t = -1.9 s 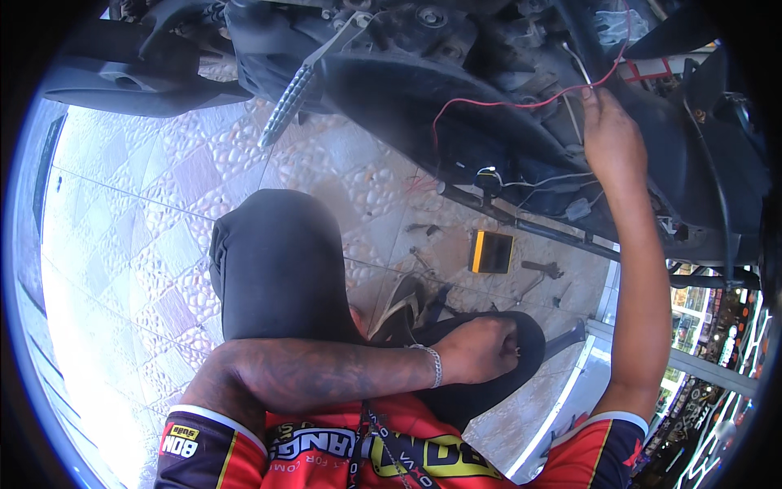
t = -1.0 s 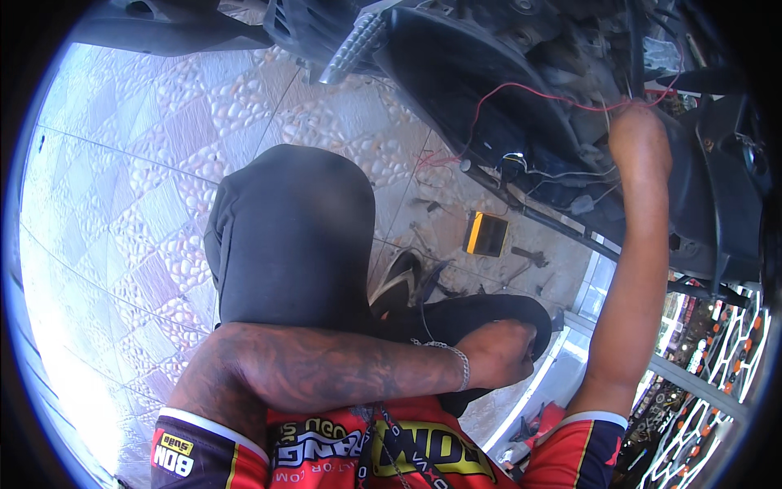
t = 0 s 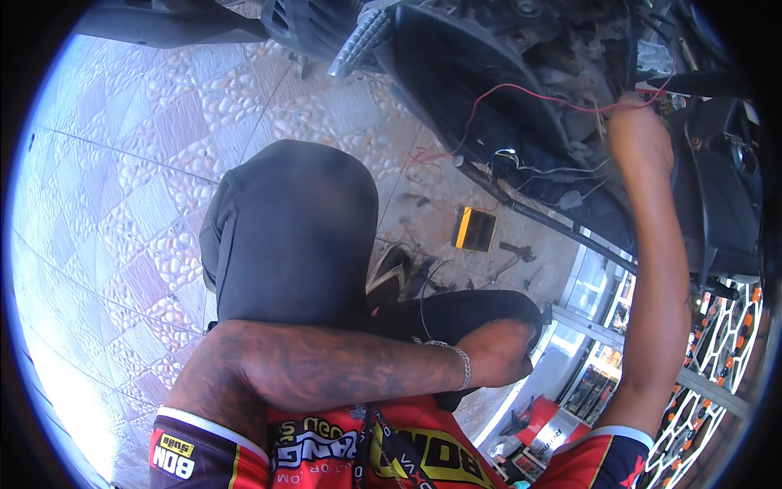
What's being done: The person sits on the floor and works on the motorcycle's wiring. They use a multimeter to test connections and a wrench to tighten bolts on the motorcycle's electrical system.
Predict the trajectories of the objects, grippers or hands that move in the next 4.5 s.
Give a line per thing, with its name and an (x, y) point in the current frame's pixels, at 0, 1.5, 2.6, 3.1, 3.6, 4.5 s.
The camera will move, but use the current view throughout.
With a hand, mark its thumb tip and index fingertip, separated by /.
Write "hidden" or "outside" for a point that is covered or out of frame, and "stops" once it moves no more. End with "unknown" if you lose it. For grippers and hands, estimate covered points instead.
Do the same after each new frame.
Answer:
long silver offset ring wrench: hidden (602, 239) (552, 306) (428, 305) hidden hidden
small brass ring terminal: hidden hidden (485, 311) (482, 295) (483, 302) (485, 315)
left hand: (521, 362)/(517, 351) (502, 346)/(497, 338) (481, 314)/(480, 309) (482, 296)/(482, 292) (495, 300)/(481, 288) (481, 321)/(482, 312)
right hand: (628, 112)/(628, 114) (607, 238)/(584, 242) (558, 306)/(540, 305) (423, 306)/(418, 309) (422, 298)/(435, 298) (429, 238)/(431, 227)

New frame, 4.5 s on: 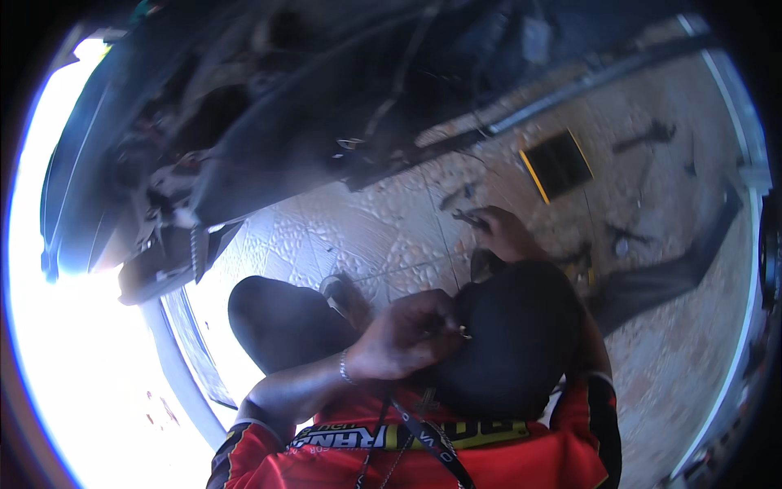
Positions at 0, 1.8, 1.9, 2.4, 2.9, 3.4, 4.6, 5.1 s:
short silver wrench: (472, 220) (282, 27) (289, 19) (258, 29) (278, 63) (260, 24) hidden hidden
small brass ring terminal: (464, 333) hidden hidden hidden hidden hidden hidden (470, 348)
left hand: (452, 345)/(451, 332) (480, 389)/(484, 365) (480, 390)/(484, 365) (486, 377)/(489, 353) (492, 375)/(496, 351) (488, 378)/(492, 356) (485, 381)/(490, 361) (459, 355)/(455, 343)
right hand: (478, 229)/(475, 216) (251, 21)/(260, 20) (256, 15)/(265, 13) (259, 35)/(267, 29) (250, 46)/(257, 47) (242, 30)/(256, 30) (229, 45)/(237, 41) (591, 247)/(594, 239)

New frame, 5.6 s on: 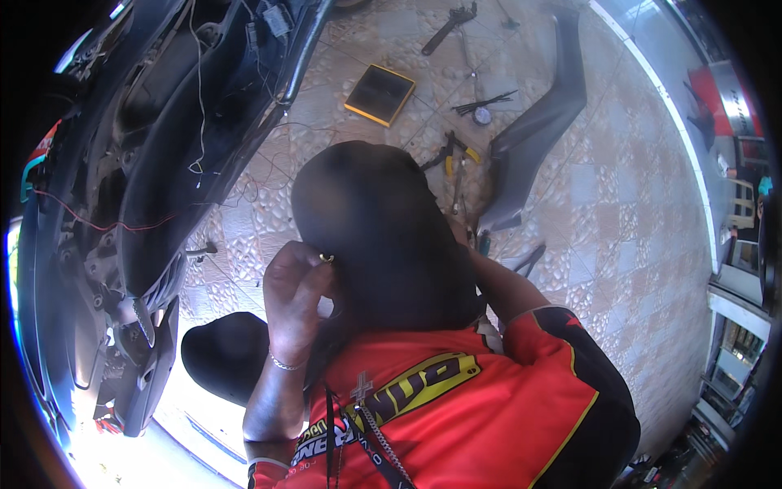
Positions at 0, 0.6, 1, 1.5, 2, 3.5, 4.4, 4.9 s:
long silver offset ring wrench: (458, 193) (341, 152) (152, 116) (87, 178) hidden (87, 173) (85, 167) (93, 168)
small brass ring terminal: (326, 258) (355, 245) (366, 233) (350, 234) (366, 230) (357, 221) stops
left hand: (326, 265)/(319, 264) (350, 258)/(345, 254) (364, 253)/(361, 240) (349, 253)/(350, 240) (364, 250)/(364, 236) (357, 240)/(354, 227) stops
right hand: (433, 222)/(438, 217) (458, 157)/(463, 148) (157, 114)/(169, 99) (97, 179)/(102, 168) (94, 186)/(100, 177) (91, 176)/(98, 160) (90, 171)/(95, 152) (102, 161)/(109, 152)

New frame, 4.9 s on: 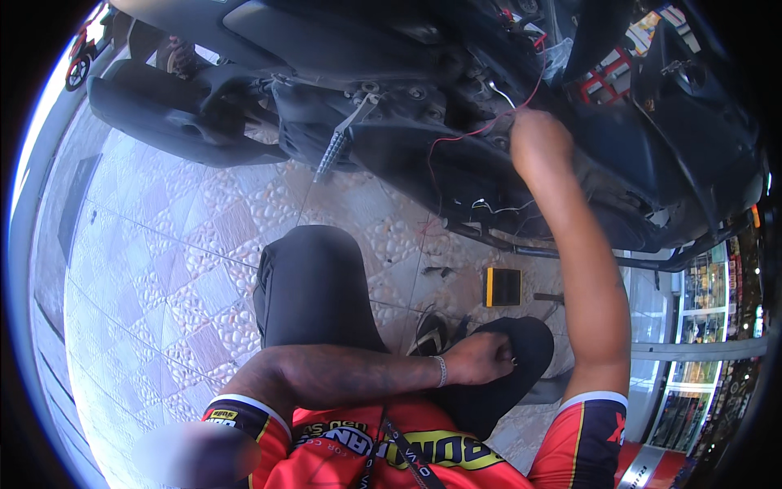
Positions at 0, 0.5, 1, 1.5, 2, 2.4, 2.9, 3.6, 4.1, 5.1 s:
long silver offset ring wrench: (511, 105) (521, 97) (521, 97) (519, 99) (515, 96) (547, 153) (519, 361) (554, 323) hidden hidden
small brass ring terminal: (514, 362) (514, 364) hidden hidden hidden hidden hidden (522, 331) (494, 325) (509, 348)
circuit tester with red lead and clip: (489, 126) (489, 126) (489, 126) (489, 126) (489, 126) (489, 126) (489, 126) (489, 126) (503, 108) (528, 77)
left hand: (507, 368)/(500, 359) (509, 370)/(504, 359) (507, 378)/(516, 357) (511, 379)/(520, 354) (513, 382)/(522, 354) (503, 369)/(497, 360) (501, 371)/(496, 361) (514, 336)/(513, 332) (489, 327)/(485, 328) (500, 352)/(495, 346)
right hand: (524, 129)/(520, 129) (500, 92)/(512, 105) (491, 83)/(499, 96) (491, 81)/(497, 87) (491, 85)/(494, 86) (535, 165)/(531, 166) (516, 371)/(523, 355) (538, 336)/(545, 323) (431, 371)/(430, 373) (519, 28)/(521, 16)

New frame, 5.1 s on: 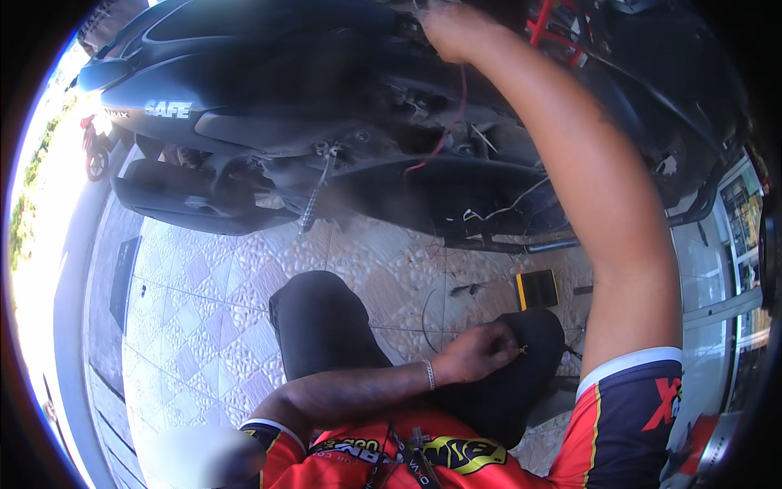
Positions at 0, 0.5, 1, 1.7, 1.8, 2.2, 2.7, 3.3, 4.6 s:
small brass ring terminal: (523, 350) (529, 358) (535, 362) (529, 364) (528, 364) (524, 365) (491, 342) (485, 350) (519, 361)
circuit tester with red lead and clip: (459, 79) (465, 88) (465, 114) (457, 122) (457, 120) (452, 132) (432, 181) hidden (530, 46)
left hand: (513, 355)/(509, 350) (520, 361)/(515, 357) (523, 366)/(520, 361) (522, 370)/(517, 364) (521, 369)/(516, 363) (513, 366)/(508, 365) (482, 344)/(480, 344) (487, 347)/(475, 343) (510, 365)/(505, 360)
right hand: (429, 39)/(429, 25) (433, 29)/(447, 25) (453, 121)/(469, 106) (440, 122)/(460, 117) (440, 122)/(461, 114) (452, 114)/(474, 112) (595, 290)/(595, 294) (471, 325)/(474, 322) (511, 55)/(511, 40)

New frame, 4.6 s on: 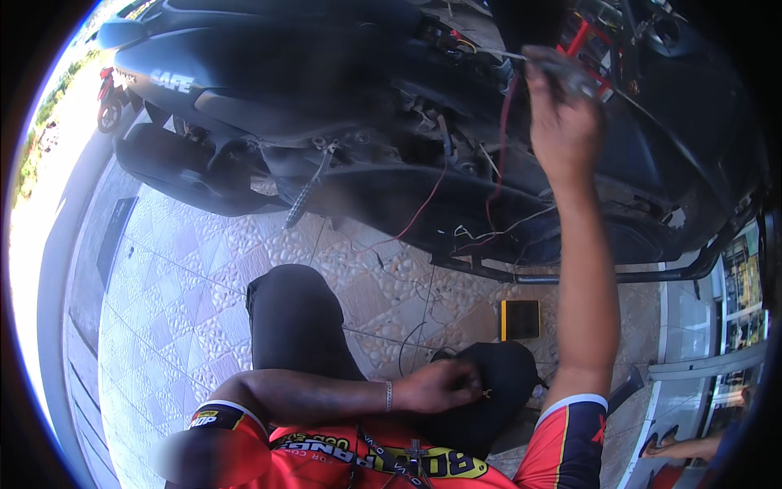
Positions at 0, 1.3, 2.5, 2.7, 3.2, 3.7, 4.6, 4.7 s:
small brass ring terminal: (486, 394) (497, 402) (492, 409) (491, 409) (492, 410) (492, 414) hidden hidden
circuit tester with red lead and clip: (556, 71) (466, 39) (478, 228) (455, 248) (466, 248) (489, 148) (477, 138) (478, 138)
left hand: (476, 396)/(473, 390) (484, 406)/(484, 398) (477, 410)/(478, 403) (477, 409)/(477, 402) (479, 410)/(479, 403) (481, 415)/(481, 406) (484, 425)/(484, 417) (484, 426)/(483, 417)
right hand: (533, 77)/(537, 61) (463, 20)/(471, 16) (474, 247)/(481, 230) (458, 270)/(466, 239) (468, 265)/(481, 231) (458, 167)/(472, 154) (463, 154)/(477, 141) (463, 154)/(477, 142)

